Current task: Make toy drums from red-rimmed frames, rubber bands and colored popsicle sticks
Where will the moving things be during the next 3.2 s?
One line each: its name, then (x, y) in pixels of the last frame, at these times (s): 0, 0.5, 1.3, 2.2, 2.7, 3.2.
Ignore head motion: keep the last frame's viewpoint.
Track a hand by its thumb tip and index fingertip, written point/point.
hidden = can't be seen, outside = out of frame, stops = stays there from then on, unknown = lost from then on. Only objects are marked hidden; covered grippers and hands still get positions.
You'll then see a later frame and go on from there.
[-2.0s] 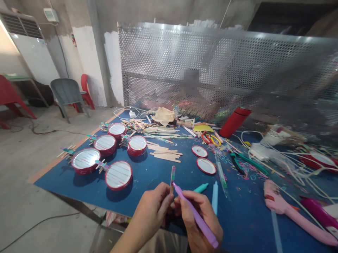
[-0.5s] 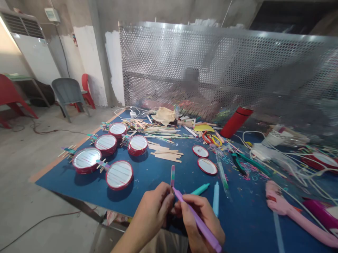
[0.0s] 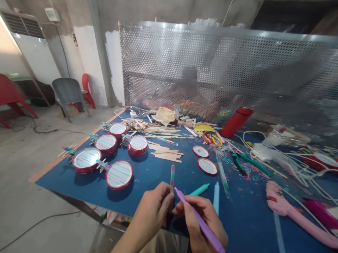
purple marker: (199, 220) (202, 219) (217, 213) (221, 205) stops
popsicle stick with colored stripes: (172, 181) (172, 181) (169, 181) (172, 174) (170, 177) (170, 179)
right hand: (185, 199)/(184, 199) (190, 199)/(189, 198) (213, 206)/(211, 191) (312, 246)/(306, 234) unknown

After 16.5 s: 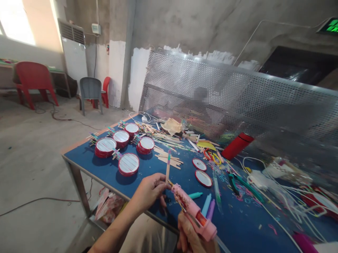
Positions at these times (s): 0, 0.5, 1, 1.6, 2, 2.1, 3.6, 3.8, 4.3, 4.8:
popsicle stick with colored stripes: (168, 169) (171, 170) (174, 169) (172, 173) (171, 171) (170, 170) hidden (169, 182) stops
pink hot glue gun: hidden (247, 211) (263, 231) (248, 219) stops
left hand: (171, 183)/(171, 185) (171, 185)/(169, 185) (175, 184)/(169, 184) (169, 188)/(168, 188) (168, 187)/(167, 189) (167, 187)/(168, 189) (154, 172)/(155, 172) (152, 172)/(153, 171) (156, 176)/(156, 172) (166, 198)/(171, 181)

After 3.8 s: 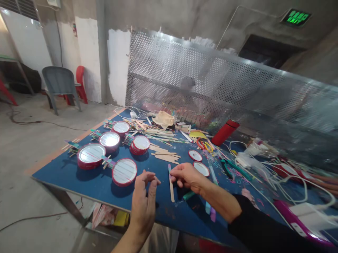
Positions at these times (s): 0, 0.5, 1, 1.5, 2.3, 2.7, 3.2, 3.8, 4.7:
left hand: (153, 179)/(154, 176) (158, 182)/(158, 177) (170, 202)/(173, 182) (161, 182)/(164, 181) (156, 179)/(160, 179) (155, 179)/(158, 177) (155, 179)/(159, 177) (162, 186)/(158, 199) (156, 187)/(159, 187)
right hand: (167, 170)/(167, 175) (180, 161)/(183, 168) (198, 164)/(202, 166) (195, 175)/(196, 179) (187, 205)/(178, 209) (184, 202)/(175, 205) (182, 201)/(173, 203) (208, 169)/(212, 178) (230, 155)/(232, 168)

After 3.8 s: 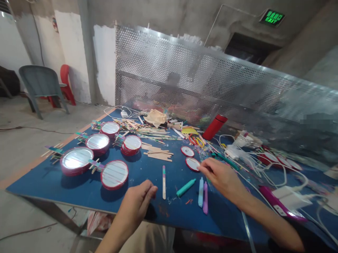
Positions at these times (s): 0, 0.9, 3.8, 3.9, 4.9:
red-rimmed round frame: (187, 151) (187, 151) (187, 151) (185, 149) (161, 181)
left hand: (154, 186)/(150, 199) (149, 188)/(152, 187) (159, 184)/(153, 196) (160, 181)/(153, 193) (154, 173)/(148, 175)
right hand: (199, 164)/(204, 173) (219, 149)/(221, 161) (187, 147)/(187, 143) (186, 147)/(187, 144) (203, 152)/(203, 149)

